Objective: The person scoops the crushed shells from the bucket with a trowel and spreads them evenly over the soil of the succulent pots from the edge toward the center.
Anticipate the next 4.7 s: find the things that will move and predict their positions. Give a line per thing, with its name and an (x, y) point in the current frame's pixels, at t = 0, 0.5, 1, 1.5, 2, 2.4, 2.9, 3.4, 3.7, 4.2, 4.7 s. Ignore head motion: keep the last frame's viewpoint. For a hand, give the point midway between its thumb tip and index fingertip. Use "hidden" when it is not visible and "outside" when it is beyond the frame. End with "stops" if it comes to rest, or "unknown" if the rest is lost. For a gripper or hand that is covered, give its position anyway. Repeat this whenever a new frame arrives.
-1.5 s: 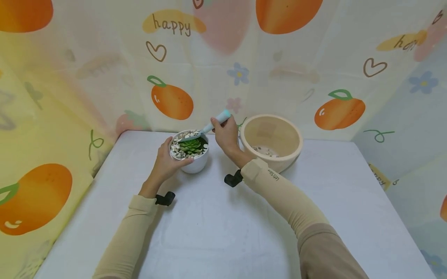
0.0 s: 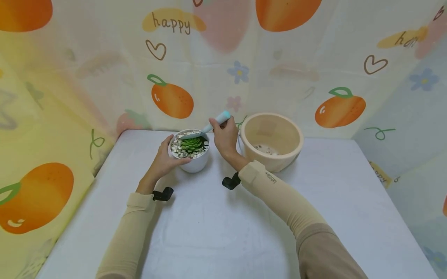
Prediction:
right hand: (211, 120) (208, 119) (204, 120) (203, 121) (201, 121) (199, 122) stops

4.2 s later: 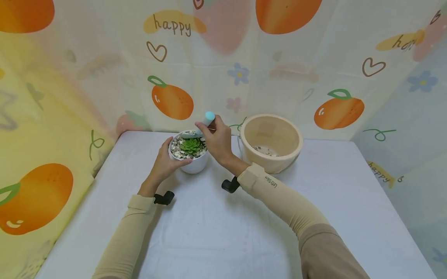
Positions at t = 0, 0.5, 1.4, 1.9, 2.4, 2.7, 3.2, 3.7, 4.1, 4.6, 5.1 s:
light blue trowel: (199, 129) (200, 130) (204, 127) (207, 126) (197, 123) (197, 125) (209, 125) (217, 123) (222, 124) (228, 121) (238, 120)
right hand: (196, 122) (197, 122) (200, 119) (204, 117) (195, 116) (194, 117) (208, 117) (216, 111) (223, 111) (233, 111) (241, 108)

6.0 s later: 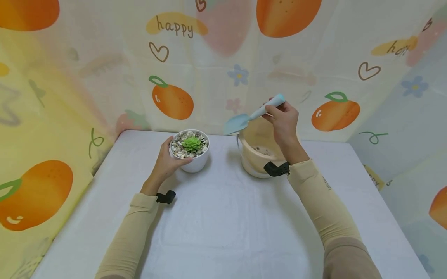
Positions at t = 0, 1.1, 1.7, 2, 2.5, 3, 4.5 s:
light blue trowel: (255, 115) (277, 114) (277, 123) (274, 127) (269, 132) (266, 135) (273, 141)
right hand: (262, 103) (286, 100) (281, 110) (277, 114) (269, 121) (265, 126) (282, 129)

